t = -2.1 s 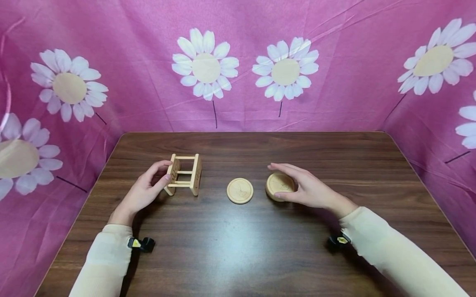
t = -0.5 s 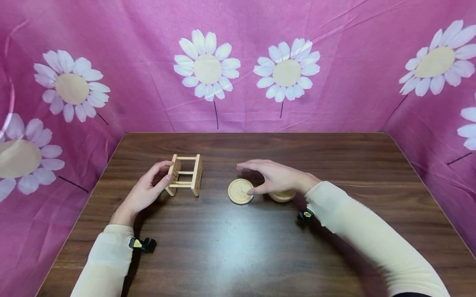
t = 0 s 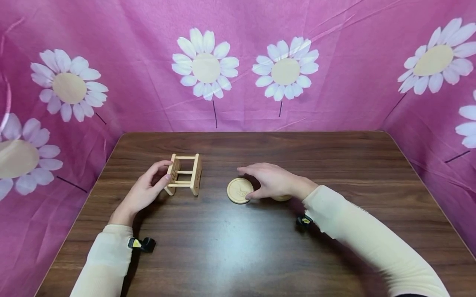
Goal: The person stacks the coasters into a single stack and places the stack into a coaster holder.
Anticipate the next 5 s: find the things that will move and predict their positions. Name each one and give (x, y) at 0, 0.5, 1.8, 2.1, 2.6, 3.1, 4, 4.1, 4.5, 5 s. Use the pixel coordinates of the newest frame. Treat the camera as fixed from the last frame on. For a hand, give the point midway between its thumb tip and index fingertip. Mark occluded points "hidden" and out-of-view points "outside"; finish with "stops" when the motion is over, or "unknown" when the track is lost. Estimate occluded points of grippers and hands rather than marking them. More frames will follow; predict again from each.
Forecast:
round wooden coaster: (239, 191) (240, 190) (239, 190) (239, 189) (240, 184) (256, 178) (281, 183) stops
right hand: (247, 184) (246, 188) (244, 190) (244, 189) (244, 184) (263, 179) (290, 184) stops

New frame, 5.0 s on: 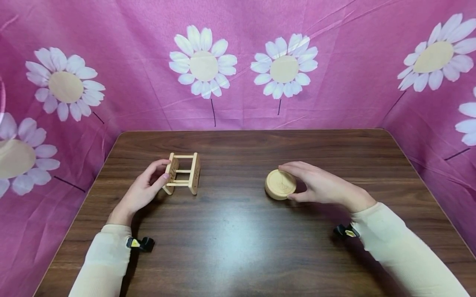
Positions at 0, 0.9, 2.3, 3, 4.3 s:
left hand: (171, 170) (169, 168) (262, 180) (282, 184) (286, 183)

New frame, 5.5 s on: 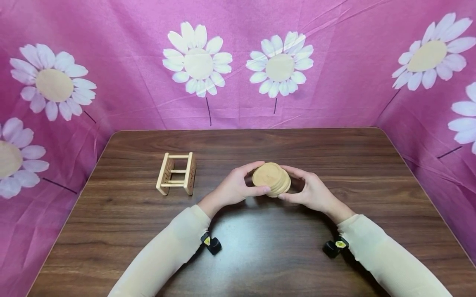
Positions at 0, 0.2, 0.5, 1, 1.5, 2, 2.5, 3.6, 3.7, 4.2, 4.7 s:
round wooden coaster: (267, 175) (263, 173) (260, 171) (255, 168) (251, 166) (246, 170) (228, 174) (168, 168) (164, 167) (156, 165) (157, 168)
stack of round wooden coasters: (272, 180) (271, 178) (269, 177) (264, 173) (262, 172) (256, 174) (238, 175) (180, 168) (176, 166) (169, 165) (169, 168)
left hand: (272, 176) (269, 174) (265, 174) (262, 169) (256, 168) (252, 172) (233, 177) (174, 168) (171, 167) (162, 165) (163, 168)
right hand: (285, 182) (285, 180) (283, 178) (279, 174) (276, 172) (270, 173) (251, 174) (194, 163) (190, 162) (179, 160) (179, 164)

